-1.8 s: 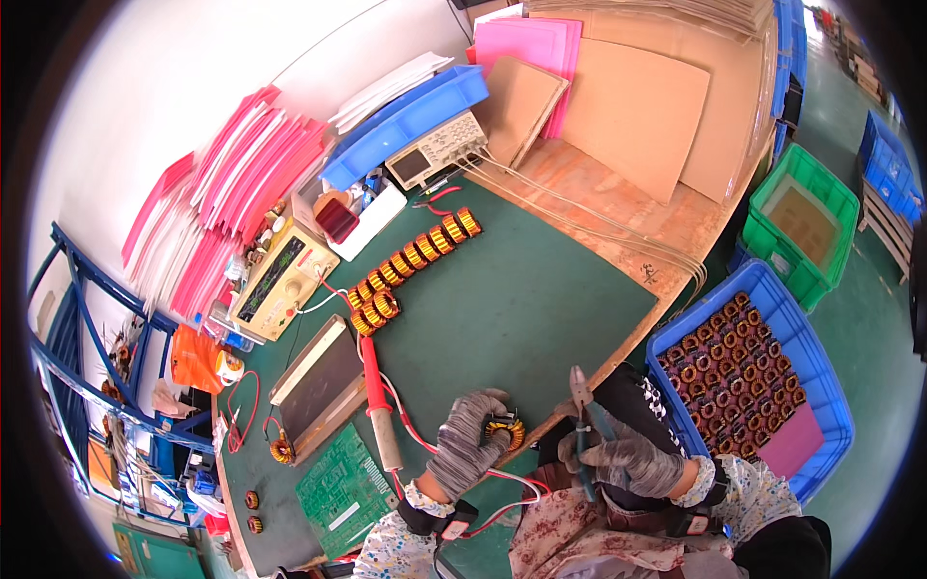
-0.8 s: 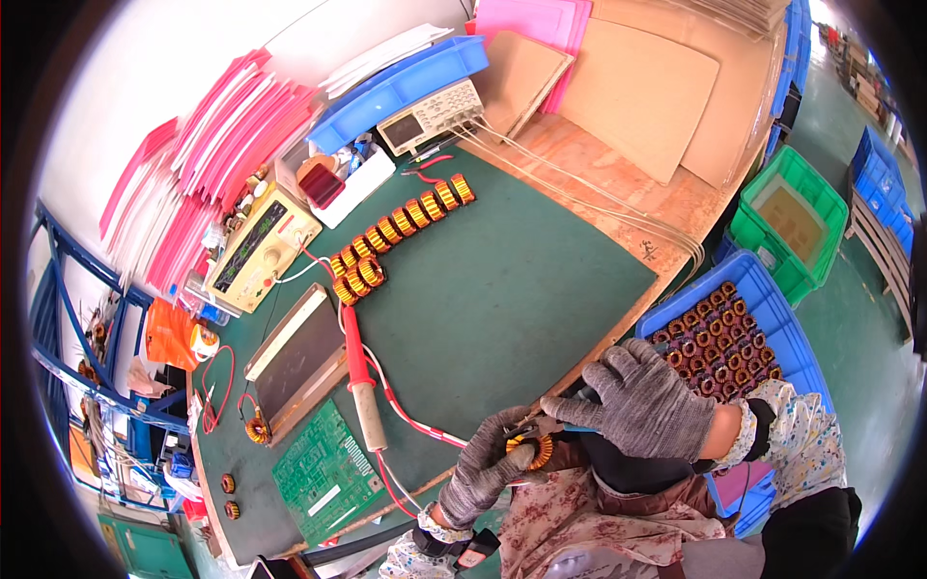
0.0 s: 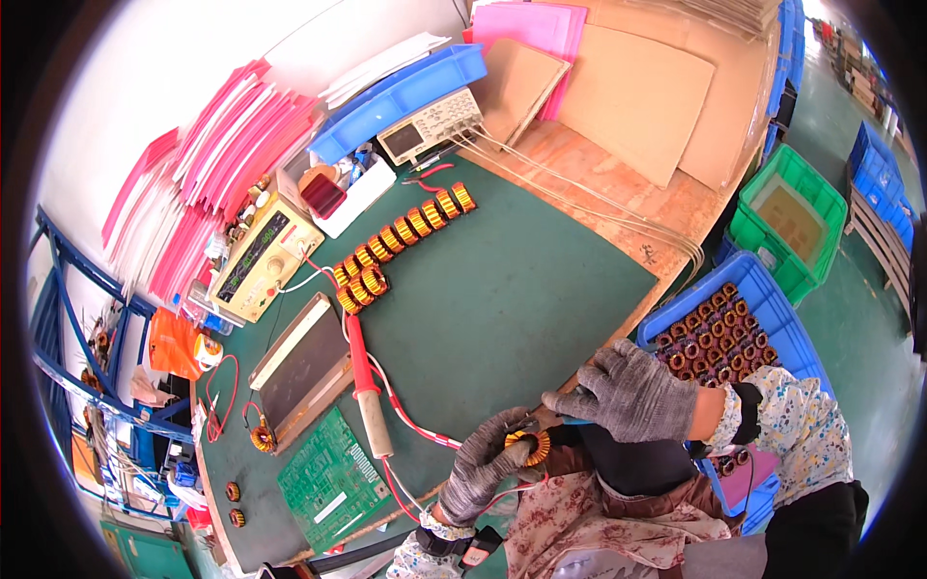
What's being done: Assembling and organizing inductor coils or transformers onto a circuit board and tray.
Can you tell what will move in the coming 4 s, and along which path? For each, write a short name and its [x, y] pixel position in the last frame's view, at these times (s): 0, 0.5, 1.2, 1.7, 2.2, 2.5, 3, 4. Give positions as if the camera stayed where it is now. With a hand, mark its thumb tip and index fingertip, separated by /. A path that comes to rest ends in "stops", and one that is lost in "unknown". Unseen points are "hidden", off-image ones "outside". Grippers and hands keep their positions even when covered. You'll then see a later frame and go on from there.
blue-handled cutting pliers: [562, 420] [563, 320] [573, 266] stops
yellow copper-wound coil: [529, 444] [513, 428] [653, 410] [743, 458] [739, 447] hidden hidden hidden
pair of yellow copper-wound coils: [362, 289] [362, 289] [362, 289] [362, 289] [362, 289] [362, 289] [362, 289] [414, 270]
left hand: [525, 448]/[525, 413] [515, 437]/[508, 400] [602, 451]/[604, 399] [532, 396]/[522, 365] [532, 398]/[520, 366] [558, 407]/[543, 376] [524, 379]/[529, 358] [539, 364]/[547, 347]
right hand: [590, 408]/[551, 391] [584, 331]/[562, 293] [672, 389]/[645, 376] [740, 452]/[743, 447] [744, 452]/[748, 445] [779, 386]/[783, 377] [573, 280]/[547, 262] [405, 248]/[401, 252]

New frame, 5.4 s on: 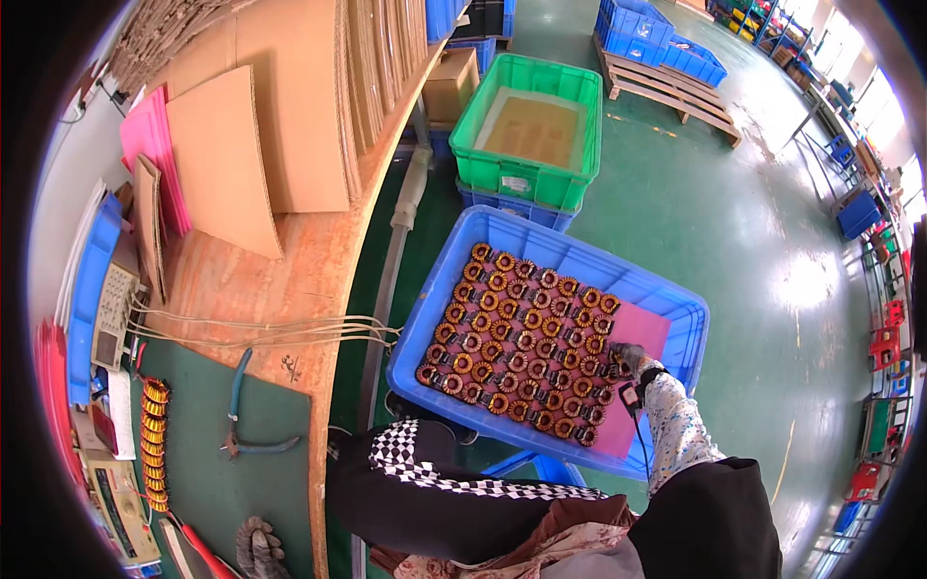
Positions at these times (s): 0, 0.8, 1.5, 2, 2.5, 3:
pair of yellow copper-wound coils: [618, 358] [654, 334] [630, 336] [636, 317] hidden hidden
left hand: [258, 534]/[257, 520] [258, 535]/[258, 523] [259, 530]/[260, 519] [259, 533]/[259, 521] [261, 531]/[262, 519] [283, 530]/[282, 509]
right hand: [611, 343]/[611, 351] [624, 320]/[625, 324] [636, 331]/[637, 336] [641, 319]/[643, 312] [614, 295]/[607, 285] [244, 443]/[232, 439]

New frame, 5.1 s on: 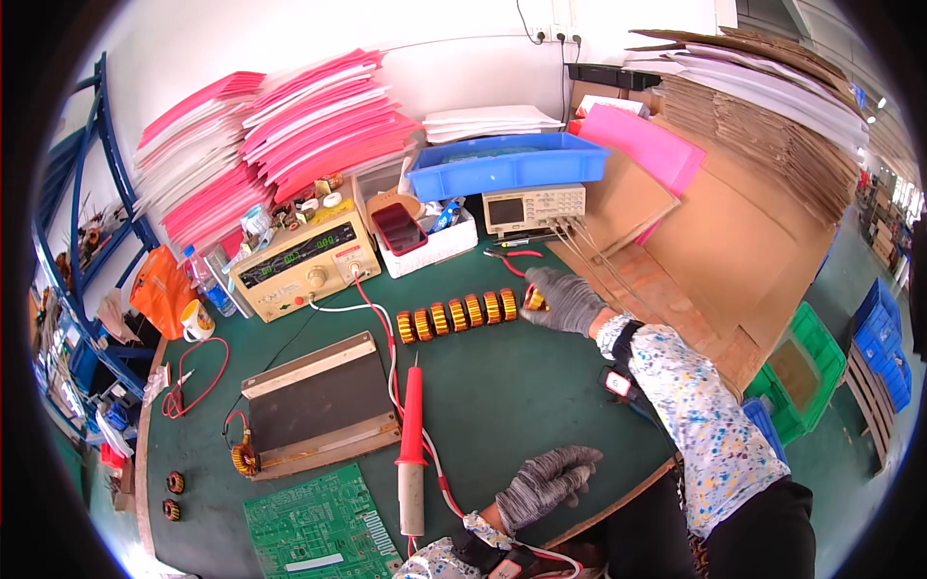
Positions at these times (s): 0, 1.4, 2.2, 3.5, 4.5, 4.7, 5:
three yellow copper-wound coils: [537, 298] outside outside outside hidden hidden hidden
left hand: [586, 471]/[595, 457] [537, 455]/[534, 452] [541, 459]/[534, 451] [505, 456]/[504, 441] [563, 473]/[567, 461] [571, 474]/[577, 460] [581, 473]/[590, 458]
right hand: [528, 314]/[529, 280] outside outside outside [807, 389]/[807, 382] [702, 337]/[696, 327] [495, 324]/[483, 281]

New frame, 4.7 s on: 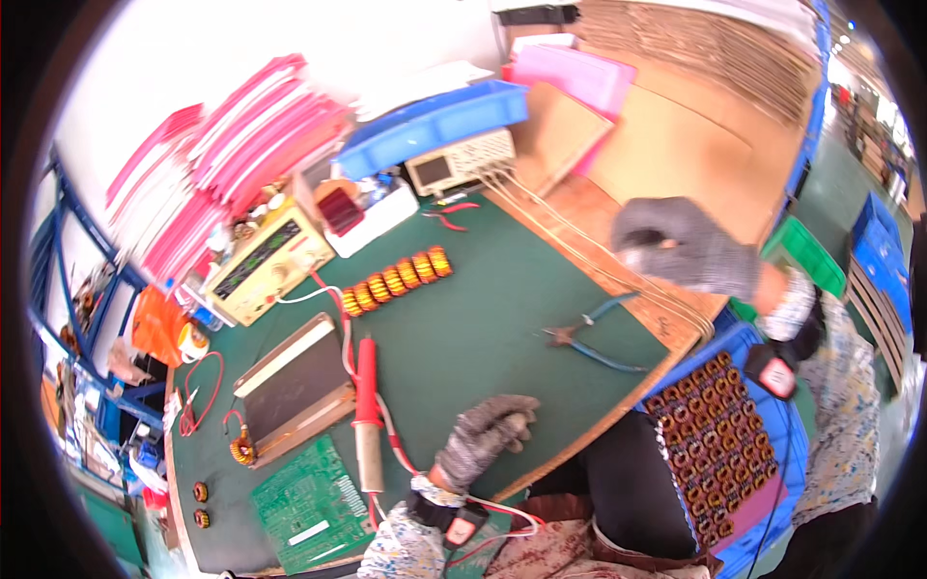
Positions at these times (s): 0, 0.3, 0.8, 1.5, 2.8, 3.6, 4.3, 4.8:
three yellow copper-wound coils: [424, 268] [424, 268] [431, 270] [732, 428] [734, 511] [756, 499] hidden hidden
yellow copper-wound coil: [350, 303] [350, 303] [350, 303] [350, 303] [350, 303] [350, 303] [350, 303] [326, 309]
left hand: [519, 421]/[529, 406] [533, 419]/[545, 402] [539, 416]/[552, 400] [500, 413]/[505, 403] [478, 406]/[478, 401] [426, 389]/[418, 376] [330, 338]/[318, 317] [311, 317]/[305, 294]
right hand: [626, 262]/[621, 252] [435, 282]/[418, 243] [421, 285]/[431, 264] [741, 397]/[718, 403] [738, 514]/[743, 505] [751, 504]/[762, 488] [749, 509]/[755, 497] [744, 506]/[757, 489]

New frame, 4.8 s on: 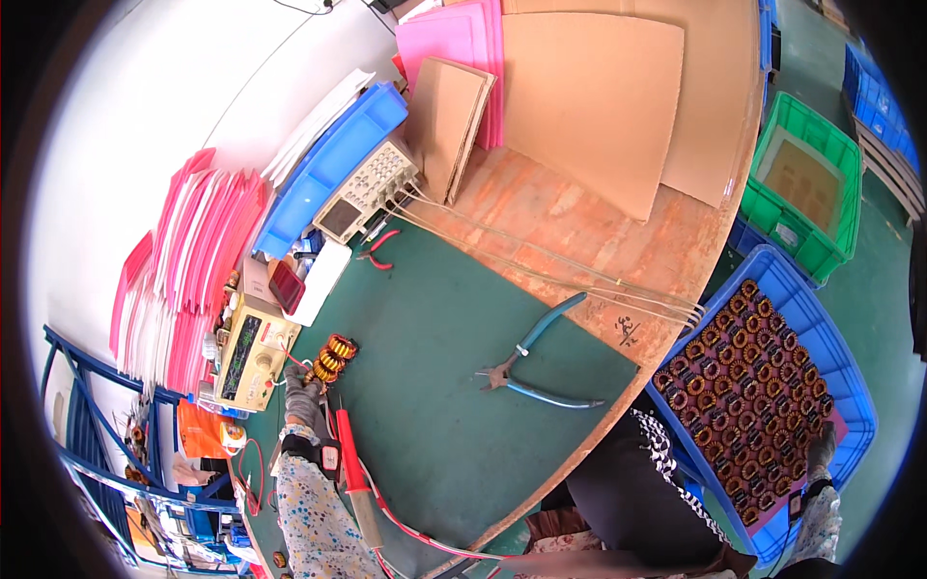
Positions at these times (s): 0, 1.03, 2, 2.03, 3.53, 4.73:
yellow copper-wound coil: [314, 379] [778, 433] [826, 434] [825, 435] hidden hidden
left hand: [310, 385]/[298, 367] [632, 487]/[637, 421] [537, 446]/[505, 386] [537, 446]/[505, 386] [533, 438]/[507, 383] [537, 438]/[511, 383]
right hand: [809, 447]/[821, 426] [779, 437]/[780, 426] [831, 424]/[830, 429] [832, 425]/[831, 430] [818, 442]/[823, 438] [821, 432]/[832, 415]

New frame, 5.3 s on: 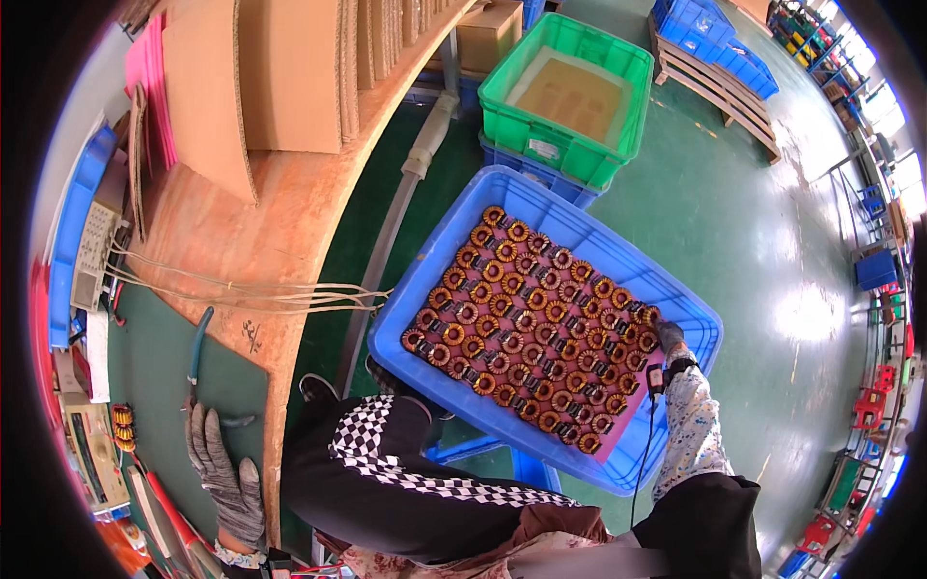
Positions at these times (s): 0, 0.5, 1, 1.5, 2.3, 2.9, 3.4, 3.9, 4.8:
yellow copper-wound coil: [125, 443] [125, 443] [125, 443] [125, 443] [125, 443] [125, 443] [125, 443] [139, 427] [144, 449]
pair of yellow copper-wound coils: [123, 421] [123, 421] [123, 421] [123, 421] [123, 421] [123, 421] [123, 421] [142, 411] [141, 398]
left hand: [249, 461]/[208, 412] [247, 459]/[208, 412] [246, 460]/[206, 413] [247, 456]/[210, 411] outside/[385, 568] [375, 572]/[387, 556] [392, 574]/[403, 563] [417, 549]/[428, 542] [391, 567]/[399, 559]
right hand: [656, 318]/[656, 322] [666, 320]/[667, 321] [661, 333]/[662, 326] [628, 384]/[629, 381] [217, 530]/[200, 514] [467, 57]/[456, 49] unknown

